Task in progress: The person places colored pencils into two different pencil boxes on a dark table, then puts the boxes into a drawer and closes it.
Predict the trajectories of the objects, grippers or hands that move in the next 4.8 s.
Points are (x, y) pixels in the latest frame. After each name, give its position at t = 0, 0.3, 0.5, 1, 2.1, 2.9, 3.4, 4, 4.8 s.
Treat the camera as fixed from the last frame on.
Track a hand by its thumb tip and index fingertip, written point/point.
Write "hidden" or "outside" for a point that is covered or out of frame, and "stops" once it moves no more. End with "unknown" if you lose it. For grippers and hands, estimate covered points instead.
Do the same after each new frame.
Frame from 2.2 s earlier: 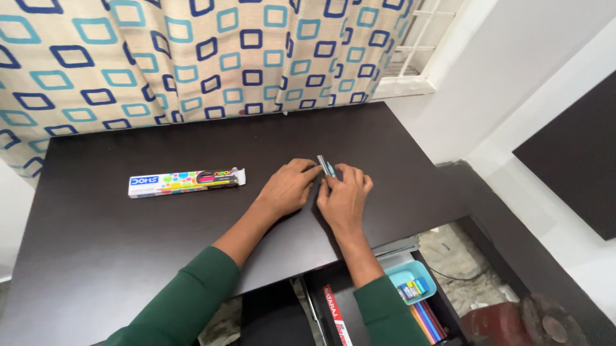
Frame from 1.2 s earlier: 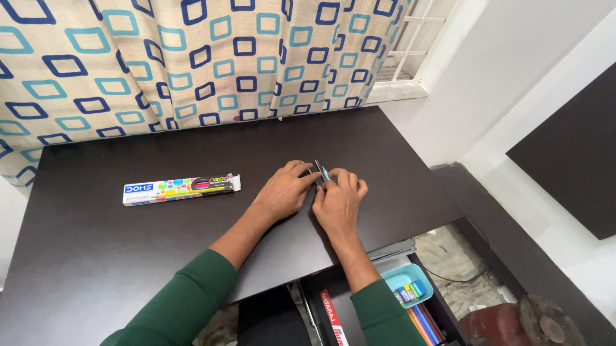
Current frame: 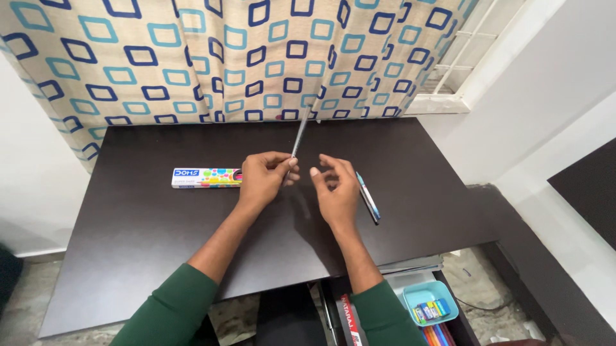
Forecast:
silver and black pencil: (300, 135) (265, 143) (263, 151) (305, 166) (297, 172) (290, 173) (275, 174) hidden hidden
left hand: (291, 159)/(294, 158) (281, 158)/(283, 158) (281, 162)/(281, 160) (269, 183)/(257, 154) (279, 185)/(265, 160) (281, 187)/(266, 157) (278, 187)/(265, 157) (271, 187)/(263, 158) (279, 190)/(263, 156)
right hand: (312, 171)/(320, 156) (288, 176)/(294, 157) (292, 171)/(291, 161) (335, 169)/(330, 162) (319, 171)/(316, 166) (314, 171)/(309, 167) (284, 175)/(280, 167) (270, 175)/(267, 167) (289, 167)/(291, 156)

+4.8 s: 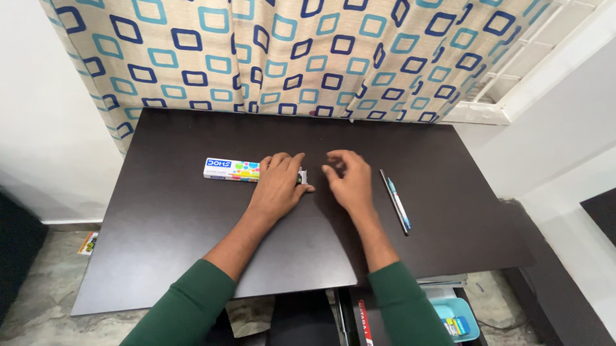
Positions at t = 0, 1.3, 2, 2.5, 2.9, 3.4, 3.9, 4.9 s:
silver and black pencil: (394, 203) (407, 193) (399, 208) (393, 174) (363, 147) (327, 134) (335, 163) (335, 177)
left hand: (313, 190)/(301, 154) (380, 181)/(392, 177) (370, 180)/(375, 181) (347, 163)/(350, 161) (332, 171)/(333, 168) (326, 172)/(327, 169) (300, 179)/(296, 163) (308, 187)/(308, 170)
right hand: (325, 168)/(329, 156) (411, 197)/(414, 191) (415, 196)/(417, 190) (429, 185)/(433, 177) (355, 165)/(357, 153) (331, 157)/(326, 155) (352, 169)/(351, 164) (359, 175)/(354, 172)

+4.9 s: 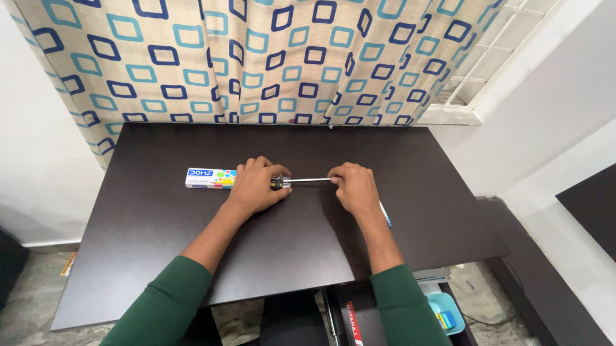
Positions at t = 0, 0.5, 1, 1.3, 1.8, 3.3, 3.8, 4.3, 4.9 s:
colorful DOMS pencil box: (232, 179) (232, 179) (232, 179) (232, 179) (232, 179) (249, 181) (242, 182) (243, 179) (247, 178)
silver and black pencil: (310, 180) (304, 179) (294, 180) (289, 180) (294, 180) hidden hidden hidden hidden
left hand: (287, 192)/(286, 176) (291, 193)/(288, 178) (292, 194)/(288, 177) (292, 193)/(287, 176) (291, 192)/(287, 177) (276, 197)/(265, 154) (219, 191)/(200, 168) (221, 188)/(199, 166) (206, 187)/(198, 164)
right hand: (335, 177)/(330, 175) (327, 176)/(323, 173) (308, 178)/(305, 175) (294, 181)/(292, 175) (304, 180)/(301, 172) (289, 184)/(290, 176) (287, 181)/(284, 171) (278, 178)/(287, 175) (277, 187)/(286, 171)

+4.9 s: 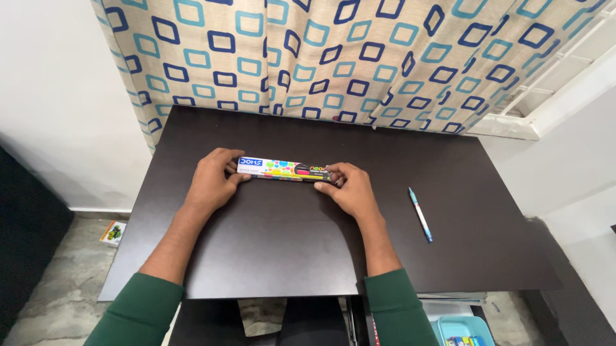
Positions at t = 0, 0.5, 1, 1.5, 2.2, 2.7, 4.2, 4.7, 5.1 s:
blue and white pen: (421, 214) (421, 214) (421, 214) (421, 214) (428, 205) (431, 200) (365, 177) (363, 177) (359, 178)
left hand: (248, 176)/(243, 152) (252, 177)/(247, 154) (260, 166)/(245, 129) (337, 179)/(341, 153) (416, 202)/(423, 184) (426, 198)/(421, 183) (327, 189)/(332, 169) (338, 186)/(340, 172) (340, 187)/(343, 174)
right hand: (317, 185)/(328, 169) (323, 185)/(325, 163) (343, 161)/(349, 155) (380, 175)/(381, 165) (420, 210)/(439, 210) (431, 192)/(427, 201) (377, 180)/(373, 174) (373, 180)/(369, 171) (366, 180)/(361, 172)

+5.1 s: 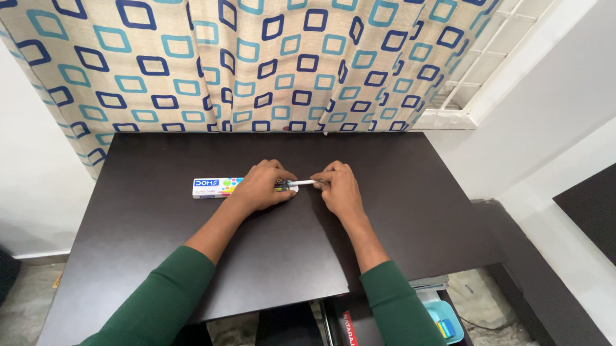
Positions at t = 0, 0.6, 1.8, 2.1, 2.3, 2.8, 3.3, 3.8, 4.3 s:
blue and white pen: (308, 183) (309, 183) (304, 185) (301, 185) (298, 184) (294, 185) hidden hidden hidden
left hand: (293, 194)/(295, 181) (293, 196)/(289, 167) (295, 198)/(292, 174) (296, 196)/(293, 177) (296, 197)/(293, 175) (296, 199)/(294, 169) (293, 198)/(295, 168) (288, 196)/(293, 166) (290, 202)/(286, 177)
right hand: (317, 184)/(311, 176) (319, 184)/(314, 177) (320, 185)/(319, 177) (315, 185)/(313, 178) (310, 184)/(308, 178) (305, 184)/(302, 176) (299, 186)/(296, 178) (297, 191)/(295, 185) (300, 185)/(302, 181)

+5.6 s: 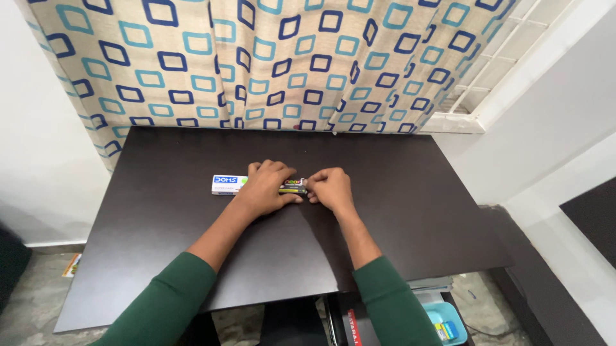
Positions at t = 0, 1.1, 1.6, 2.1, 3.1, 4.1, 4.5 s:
colorful DOMS pencil box: (258, 185) (258, 182) (248, 196) (267, 194) (279, 191) (410, 216) (476, 267)
left hand: (299, 200)/(295, 172) (249, 178)/(216, 154) (260, 200)/(230, 167) (261, 203)/(270, 179) (274, 208)/(270, 166) (389, 225)/(389, 204) (448, 271)/(449, 250)
right hand: (309, 181)/(308, 182) (279, 222)/(297, 201) (280, 211)/(277, 200) (294, 202)/(286, 177) (304, 194)/(291, 161) (436, 233)/(434, 209) (496, 292)/(496, 265)

